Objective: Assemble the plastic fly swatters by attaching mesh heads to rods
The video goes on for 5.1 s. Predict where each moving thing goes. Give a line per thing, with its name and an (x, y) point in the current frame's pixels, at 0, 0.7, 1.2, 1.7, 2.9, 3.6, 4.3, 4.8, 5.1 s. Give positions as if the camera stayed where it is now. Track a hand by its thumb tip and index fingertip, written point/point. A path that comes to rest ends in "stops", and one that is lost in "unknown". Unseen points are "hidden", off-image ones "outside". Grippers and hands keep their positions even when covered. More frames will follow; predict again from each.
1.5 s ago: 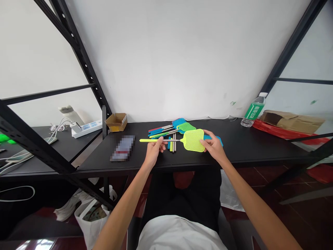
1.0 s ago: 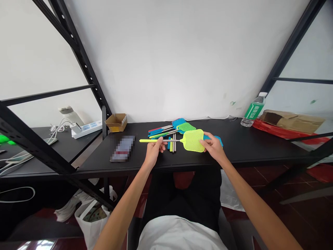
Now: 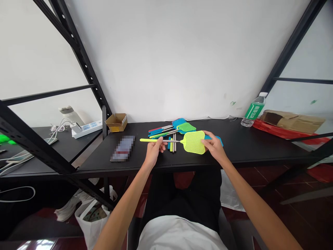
right hand: (202, 141)/(200, 133) (202, 142)/(200, 134) (202, 142)/(199, 135) (202, 141)/(199, 135) (200, 142)/(200, 145) (199, 143)/(198, 135) (203, 140)/(203, 128) (201, 142)/(202, 129) (201, 143)/(207, 127)

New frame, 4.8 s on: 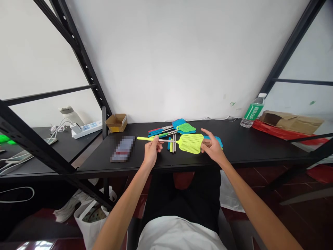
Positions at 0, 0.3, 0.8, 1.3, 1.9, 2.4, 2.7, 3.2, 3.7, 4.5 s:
neon yellow fly swatter: (181, 142) (180, 142) (181, 143) (184, 143) (184, 144) (185, 144) (185, 144) (185, 143) (187, 141) (188, 142)
left hand: (158, 137)/(164, 143) (157, 136)/(163, 143) (158, 137)/(163, 144) (161, 138)/(164, 147) (161, 138)/(165, 147) (161, 138)/(166, 146) (162, 138)/(166, 146) (162, 138)/(167, 145) (165, 140)/(168, 147) (167, 142)/(170, 149)
right hand: (200, 143)/(201, 130) (201, 143)/(207, 127) (202, 146)/(197, 139) (200, 146)/(196, 140) (201, 146)/(196, 140) (201, 146)/(196, 141) (198, 145)/(196, 143) (197, 144)/(205, 153) (198, 144)/(202, 150) (200, 144)/(202, 150)

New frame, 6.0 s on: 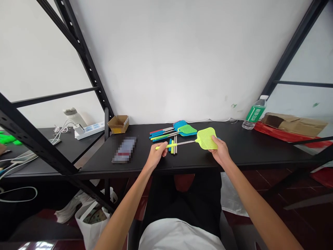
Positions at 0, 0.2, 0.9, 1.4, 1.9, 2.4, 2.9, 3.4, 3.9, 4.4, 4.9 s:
left hand: (167, 142)/(166, 154) (168, 143)/(167, 152) (162, 139)/(161, 152) (164, 140)/(166, 148) (166, 142)/(166, 147) (168, 144)/(169, 145) (169, 146)/(169, 144) (170, 145)/(170, 144) (172, 147)/(172, 145) (173, 148)/(173, 145) (166, 141)/(168, 141)

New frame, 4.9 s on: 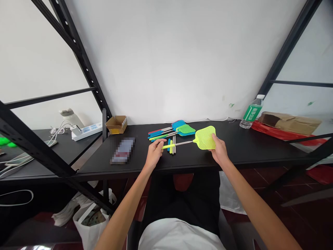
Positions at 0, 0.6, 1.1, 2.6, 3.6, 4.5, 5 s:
neon yellow fly swatter: (197, 140) (197, 140) (198, 140) (194, 141) (176, 127) stops
left hand: (164, 141)/(167, 141) (167, 144)/(165, 139) (167, 143)/(168, 145) (174, 150)/(175, 148) (159, 132)/(158, 132) (161, 130)/(160, 129) (161, 130)/(161, 130)

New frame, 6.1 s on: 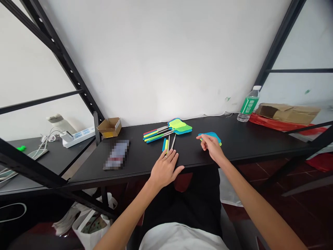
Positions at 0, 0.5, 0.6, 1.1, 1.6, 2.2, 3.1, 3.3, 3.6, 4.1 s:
silver metal rod: (173, 143) (175, 147) (175, 148) (183, 152) (183, 153) (183, 156) stops
left hand: (183, 167)/(182, 155) (179, 168)/(181, 160) (178, 168)/(182, 162) (174, 168)/(182, 165) (173, 168)/(181, 165) (177, 165)/(176, 163) (176, 164)/(171, 170) (176, 164)/(171, 170) (176, 164)/(171, 170) (176, 164)/(173, 167)
right hand: (202, 134)/(198, 139) (200, 136)/(196, 140) (198, 138)/(194, 141) (192, 148)/(187, 141) (192, 147)/(188, 144) (191, 146)/(189, 149) (190, 147)/(192, 153) (190, 147)/(192, 154) (190, 148)/(192, 155) (187, 155)/(185, 153)

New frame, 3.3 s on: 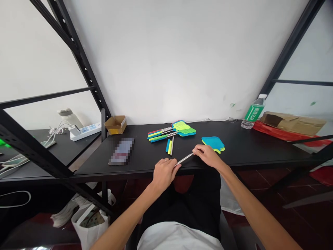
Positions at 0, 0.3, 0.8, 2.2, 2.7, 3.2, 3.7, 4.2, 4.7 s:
silver metal rod: (185, 158) (185, 159) (187, 158) (197, 143) (197, 144) (198, 144) (196, 145) (189, 151) (187, 151)
blue plastic handle grip: (168, 146) (168, 146) (168, 146) (159, 149) (164, 152) (166, 153) (168, 160) stops
left hand: (179, 164)/(174, 170) (179, 165)/(174, 171) (179, 164)/(176, 168) (173, 161)/(169, 152) (170, 160)/(168, 151) (163, 161)/(169, 153) (168, 160)/(169, 159) (172, 161)/(172, 160) (171, 160)/(170, 160)
right hand: (194, 149)/(196, 156) (193, 150)/(195, 157) (190, 156)/(189, 155) (204, 139)/(203, 140) (205, 138)/(203, 140) (205, 138)/(203, 140) (204, 138)/(201, 141) (199, 144)/(196, 144) (198, 145)/(195, 146)

